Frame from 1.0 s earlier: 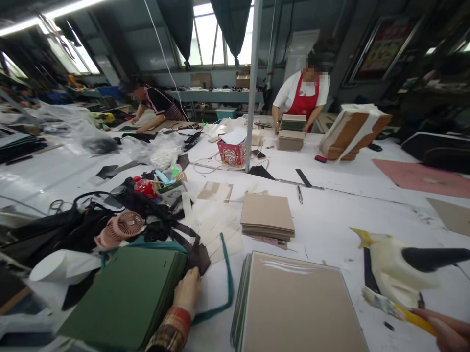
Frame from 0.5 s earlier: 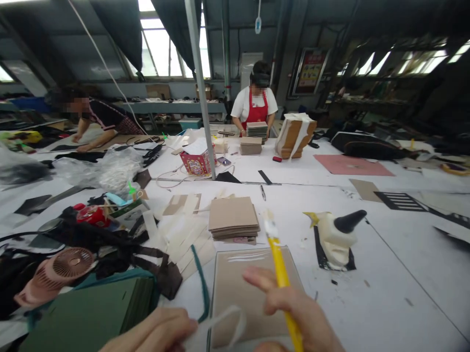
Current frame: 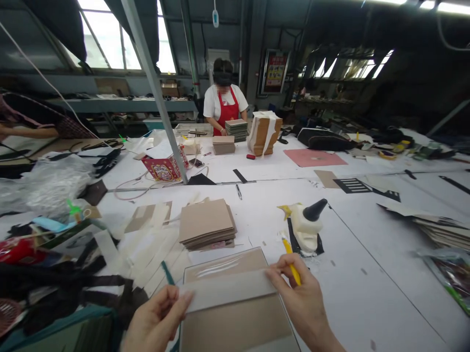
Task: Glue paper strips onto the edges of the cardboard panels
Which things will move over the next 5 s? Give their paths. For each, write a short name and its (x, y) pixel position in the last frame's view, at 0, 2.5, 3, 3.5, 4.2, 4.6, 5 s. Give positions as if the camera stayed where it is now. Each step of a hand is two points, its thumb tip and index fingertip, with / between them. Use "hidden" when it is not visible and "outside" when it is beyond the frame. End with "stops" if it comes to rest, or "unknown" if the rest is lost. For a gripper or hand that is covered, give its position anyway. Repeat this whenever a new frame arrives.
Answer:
yellow glue brush: (292, 265) (301, 299) (292, 279) (284, 228) (187, 207) (210, 191) (214, 190)
grey panel with two slots: hidden (208, 311) (231, 301) (226, 267) stops
right hand: (272, 270)/(279, 272) (285, 322)/(296, 326) (272, 292)/(281, 299) (276, 233)/(269, 222) (186, 204)/(187, 208) (206, 186)/(208, 193) (211, 188)/(211, 192)

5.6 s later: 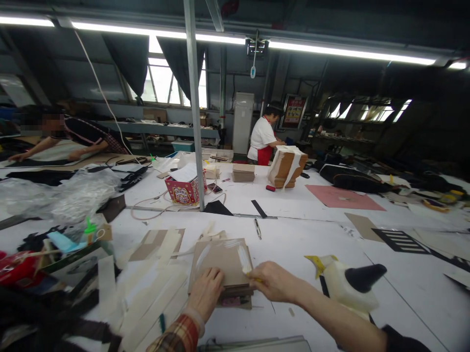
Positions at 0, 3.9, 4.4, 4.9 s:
yellow glue brush: (253, 277) outside outside outside
brown cardboard sheet: (222, 263) outside outside outside
right hand: (252, 284)/(252, 287) outside unknown

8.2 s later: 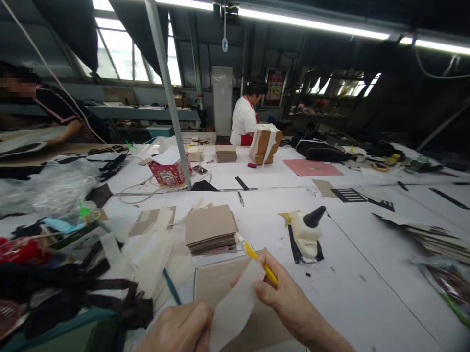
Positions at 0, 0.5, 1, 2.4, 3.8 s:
yellow glue brush: (258, 260) (289, 252) (289, 247) (276, 237) (281, 239)
white paper strip: (235, 307) (269, 314) (241, 292) (233, 266) (235, 266)
right hand: (255, 282)/(262, 278) (274, 289)/(290, 284) (273, 268)/(282, 272) (263, 251)/(267, 256) (268, 254)/(271, 259)

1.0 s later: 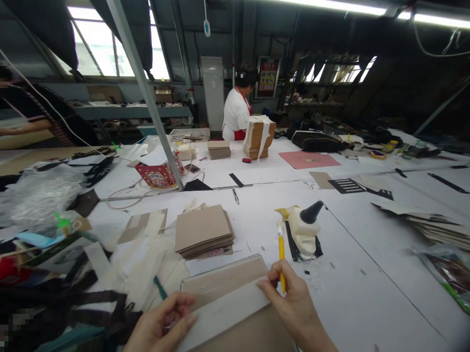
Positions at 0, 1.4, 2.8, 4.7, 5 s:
yellow glue brush: (282, 254) (268, 241) stops
white paper strip: (226, 312) (221, 278) (222, 279) (224, 293) (222, 283)
right hand: (264, 280)/(273, 285) (255, 258)/(258, 263) (259, 262)/(262, 268) (259, 267)/(265, 267) (256, 263)/(259, 264)

